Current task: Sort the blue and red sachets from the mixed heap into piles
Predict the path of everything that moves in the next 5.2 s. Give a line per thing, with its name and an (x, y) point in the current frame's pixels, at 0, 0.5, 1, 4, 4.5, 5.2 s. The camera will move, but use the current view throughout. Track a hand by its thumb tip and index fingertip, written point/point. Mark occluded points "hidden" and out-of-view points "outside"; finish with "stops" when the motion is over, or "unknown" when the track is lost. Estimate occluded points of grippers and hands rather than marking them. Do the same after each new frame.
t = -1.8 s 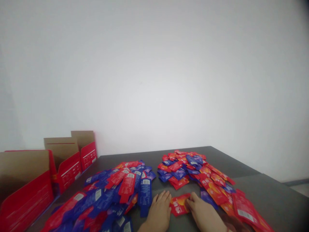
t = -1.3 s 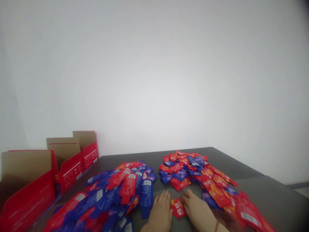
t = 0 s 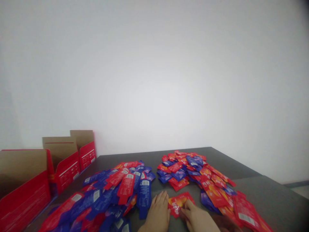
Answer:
red sachet: (181, 204) (181, 201) (184, 198) (192, 203) (182, 208) (181, 207)
brown cloth: (222, 223) (219, 221) (213, 217) (229, 225) (227, 222) (225, 222)
left hand: (168, 210)/(168, 195) (168, 209)/(168, 196) (168, 210)/(169, 196) (185, 211)/(183, 205) (171, 210)/(174, 212) (171, 209)/(175, 211)
right hand: (187, 215)/(182, 219) (180, 216)/(176, 218) (176, 206)/(172, 207) (191, 219)/(184, 220) (186, 202)/(183, 206) (184, 214)/(176, 207)

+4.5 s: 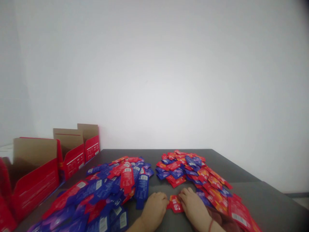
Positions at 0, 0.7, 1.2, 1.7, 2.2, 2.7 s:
right hand: (182, 199)/(178, 202) (179, 209)/(172, 202) (179, 217)/(171, 211) (177, 204)/(176, 198) (184, 206)/(179, 199) (171, 219)/(169, 210)

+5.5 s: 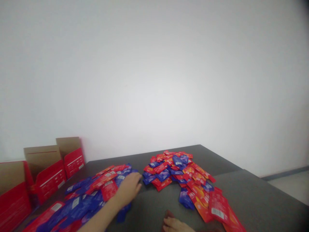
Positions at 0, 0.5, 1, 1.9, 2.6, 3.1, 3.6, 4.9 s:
brown cloth: hidden hidden (180, 217) (177, 218) (198, 220) (199, 220) (202, 222) (197, 223)
blue sachet: (186, 198) (187, 198) (166, 207) (163, 202) (161, 201) (164, 199) (169, 196) (158, 200)
left hand: (139, 186)/(142, 179) (182, 207)/(181, 209) (159, 203)/(161, 200) (151, 216)/(156, 209) (151, 218)/(156, 209) (149, 220)/(156, 208) (147, 220)/(155, 207) (147, 218)/(155, 205)

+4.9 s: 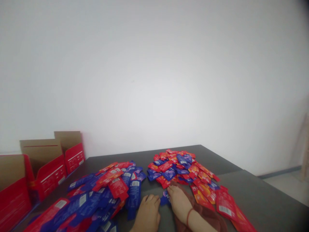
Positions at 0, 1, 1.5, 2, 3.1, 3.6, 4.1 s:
brown cloth: (205, 218) (212, 221) hidden hidden (211, 222) (212, 225) (210, 222)
blue sachet: (167, 197) (171, 195) (175, 194) (175, 197) (178, 199) stops
left hand: (156, 215)/(162, 202) (157, 214)/(162, 202) (163, 206)/(168, 192) (163, 199)/(167, 195) (163, 211)/(169, 197) stops
right hand: (167, 192)/(163, 190) (175, 209)/(167, 200) unknown

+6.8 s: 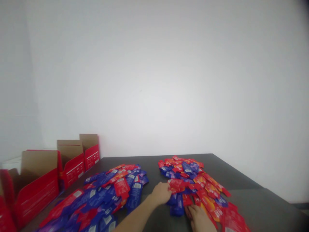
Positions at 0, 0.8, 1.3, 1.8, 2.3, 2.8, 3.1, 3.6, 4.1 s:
brown cloth: (190, 214) outside outside outside outside outside outside outside outside
red sachet: (178, 186) (173, 214) (171, 208) (167, 212) (172, 225) (172, 228) (169, 228) (169, 226) (178, 228)
red sachet with barcode: hidden (165, 197) (159, 191) (156, 191) stops
blue sachet: (177, 205) (177, 205) (177, 219) (175, 215) (164, 207) stops
left hand: (173, 193)/(173, 191) (167, 227)/(167, 211) (162, 209)/(166, 205) (164, 217)/(168, 204) (158, 227)/(164, 221) outside outside (156, 228)/(162, 229) (157, 231)/outside
right hand: (197, 221)/(185, 209) (194, 212)/(184, 206) (178, 231)/(168, 227) (194, 212)/(183, 201) (181, 220)/(172, 214) outside/(174, 228) (176, 224)/(170, 220) (173, 231)/(165, 228) (197, 229)/(186, 217)

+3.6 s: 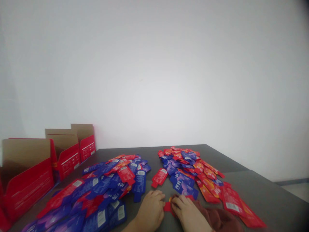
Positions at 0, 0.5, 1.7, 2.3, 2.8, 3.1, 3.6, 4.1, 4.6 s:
brown cloth: (217, 218) (231, 221) (223, 216) (226, 211) (227, 210) (217, 209) (218, 211) (228, 210) (224, 211)
red sachet: (174, 206) (182, 207) (176, 206) (180, 207) (179, 197) (174, 203) (174, 202) (178, 199) (177, 199)
left hand: (162, 209)/(167, 209) (163, 211)/(166, 212) (164, 212)/(165, 211) (170, 211)/(168, 206) (164, 199)/(165, 202) (162, 204)/(166, 198) (166, 207)/(172, 194) stops
right hand: (177, 210)/(170, 208) (198, 206)/(187, 198) (183, 207)/(174, 205) (188, 205)/(178, 199) (195, 193)/(185, 184) (174, 201)/(171, 205) (181, 197)/(175, 198) (189, 192)/(182, 192) (183, 205)/(180, 204)

